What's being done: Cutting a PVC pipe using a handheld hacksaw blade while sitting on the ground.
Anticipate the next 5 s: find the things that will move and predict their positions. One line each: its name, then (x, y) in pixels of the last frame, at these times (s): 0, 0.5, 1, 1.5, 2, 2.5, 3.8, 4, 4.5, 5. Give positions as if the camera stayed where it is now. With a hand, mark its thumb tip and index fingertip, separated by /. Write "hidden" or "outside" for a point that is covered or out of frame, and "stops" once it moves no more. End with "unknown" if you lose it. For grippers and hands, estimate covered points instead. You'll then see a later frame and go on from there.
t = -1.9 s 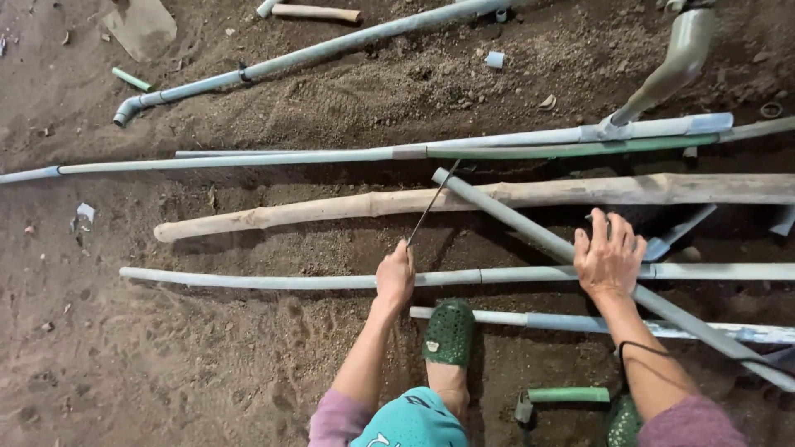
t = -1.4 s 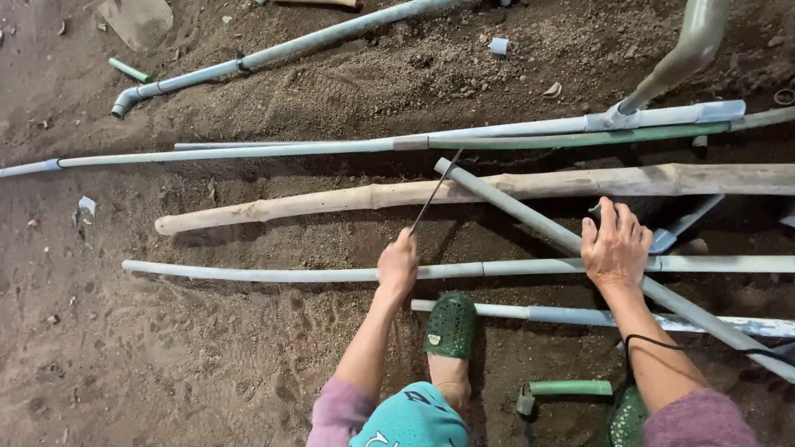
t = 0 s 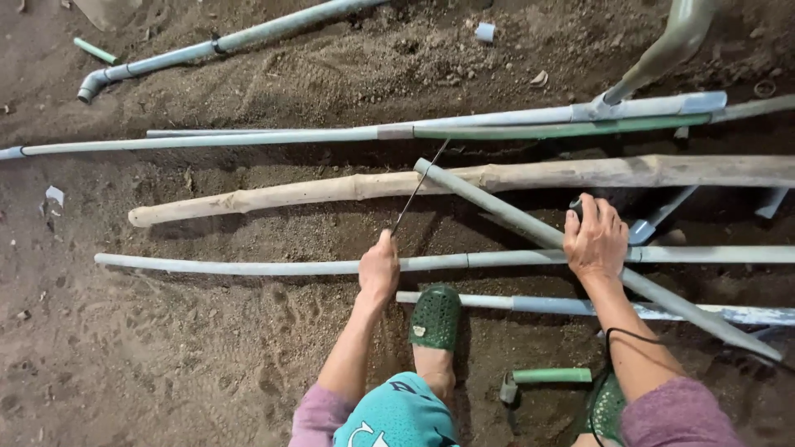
hacksaw blade: (419, 187) (422, 187) (424, 186) (424, 184) (422, 185) (425, 185) (417, 204) (423, 195) (428, 182) (423, 193)
left hand: (395, 242)/(392, 245) (401, 241)/(398, 242) (401, 244)/(397, 243) (403, 241)/(399, 245) (401, 243)/(397, 247) (400, 243)/(396, 247) (392, 259)/(390, 262) (400, 253)/(396, 259) (407, 240)/(404, 243) (398, 251)/(394, 255)

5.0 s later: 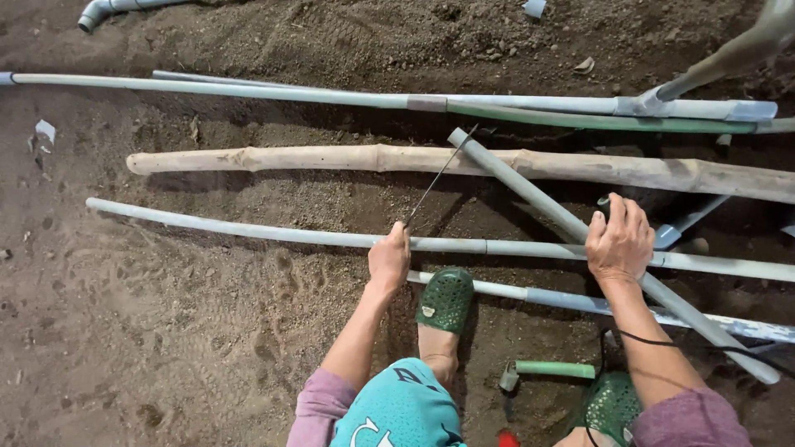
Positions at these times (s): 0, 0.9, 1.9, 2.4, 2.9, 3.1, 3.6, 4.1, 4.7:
hacksaw blade: (440, 175) (433, 179) (468, 140) (452, 158) (447, 168) (465, 144) (465, 145) (458, 152) (442, 166)
left hand: (407, 233)/(402, 236) (393, 230)/(387, 238) (429, 195)/(422, 201) (416, 210)/(411, 214) (409, 219)/(404, 223) (427, 204)/(420, 208) (425, 204)/(419, 208) (418, 211)/(414, 213) (409, 217)/(404, 222)

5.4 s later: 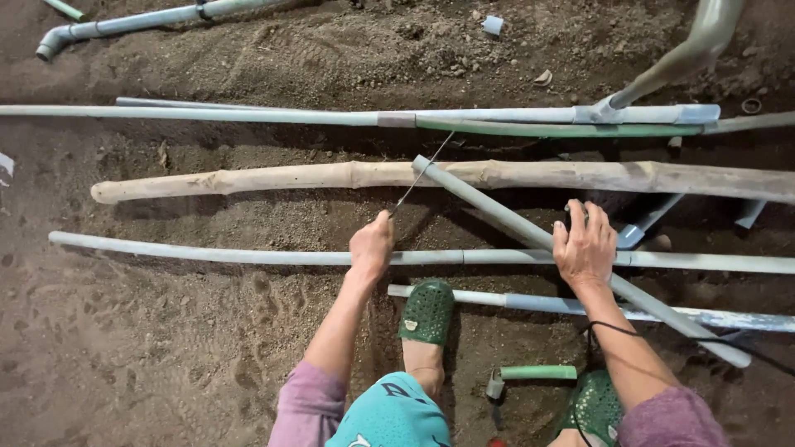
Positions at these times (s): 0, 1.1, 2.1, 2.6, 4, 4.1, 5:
hacksaw blade: (422, 173) (435, 173) (420, 176) (423, 170) (416, 172) (408, 185) (423, 167)
left hand: (390, 223)/(385, 225) (405, 222)/(399, 229) (393, 228)/(387, 236) (393, 217)/(387, 225) (387, 230)/(383, 235) (379, 242)/(374, 249) (393, 224)/(388, 228)
right hand: (558, 221)/(571, 200) (522, 206)/(528, 208) (518, 195)/(522, 209) (522, 191)/(527, 206) (515, 188)/(521, 203) stops

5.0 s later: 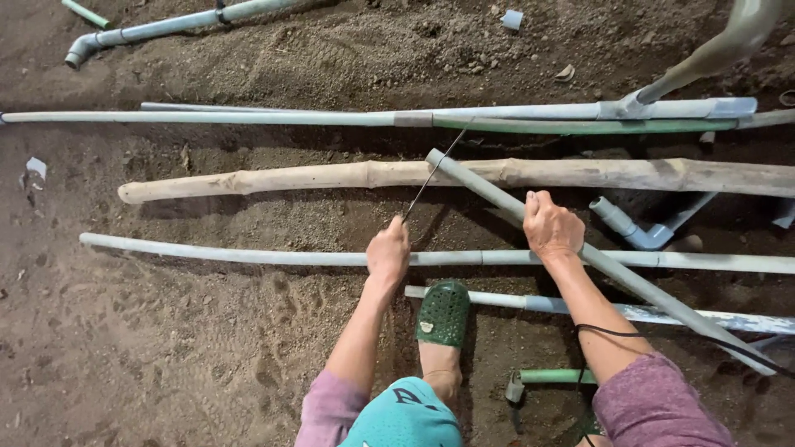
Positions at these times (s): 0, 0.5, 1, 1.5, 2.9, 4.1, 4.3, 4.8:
hacksaw blade: (435, 170) (442, 163) (421, 163) (441, 156) (447, 159) (434, 177) (446, 156) (446, 166)
short grey PVC pipe: (601, 262) (603, 263) (613, 237) (625, 249) (612, 248) stops
right hand: (530, 194)/(539, 208) (526, 201)/(535, 214) (538, 204)/(548, 188) (548, 187)/(557, 184) (547, 187)/(554, 200) (545, 188)/(553, 199) (545, 188)/(552, 197) (546, 188)/(555, 187)

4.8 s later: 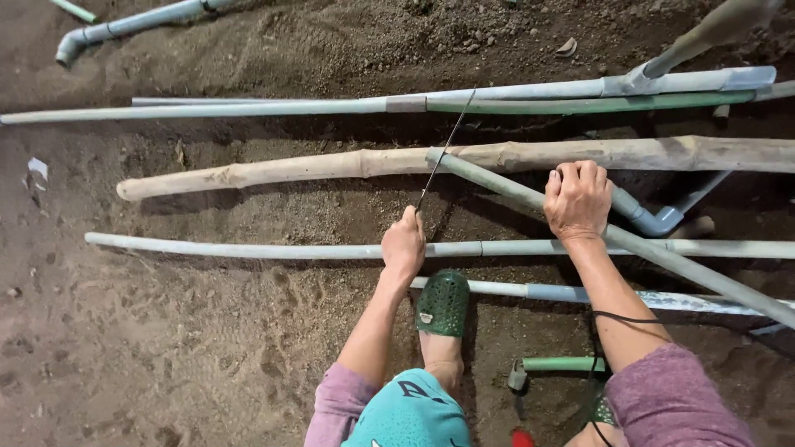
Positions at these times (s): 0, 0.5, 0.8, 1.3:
hacksaw blade: (446, 149) (435, 168) (444, 149) (446, 145)
left hand: (419, 219)/(415, 221) (417, 236)/(414, 239) (416, 220)/(412, 224) (419, 216)/(415, 218)

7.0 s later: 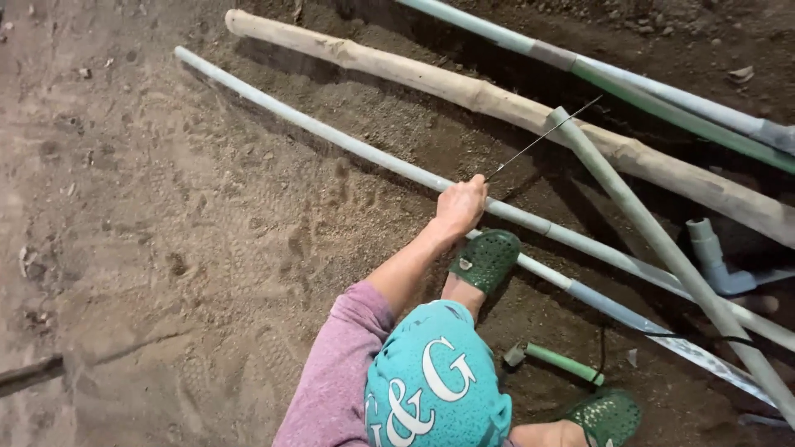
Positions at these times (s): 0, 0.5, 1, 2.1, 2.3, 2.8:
hacksaw blade: (543, 138) (531, 138) (529, 143) (544, 128) (522, 144) (516, 149)
short grey PVC pipe: (670, 252) (670, 252) (694, 285) (700, 293) (702, 289) (694, 288)
left hand: (485, 189)/(475, 196) (473, 187)/(462, 195) (473, 193)/(464, 199) (483, 183)/(474, 187) (469, 198)/(463, 201) (466, 201)/(459, 204)

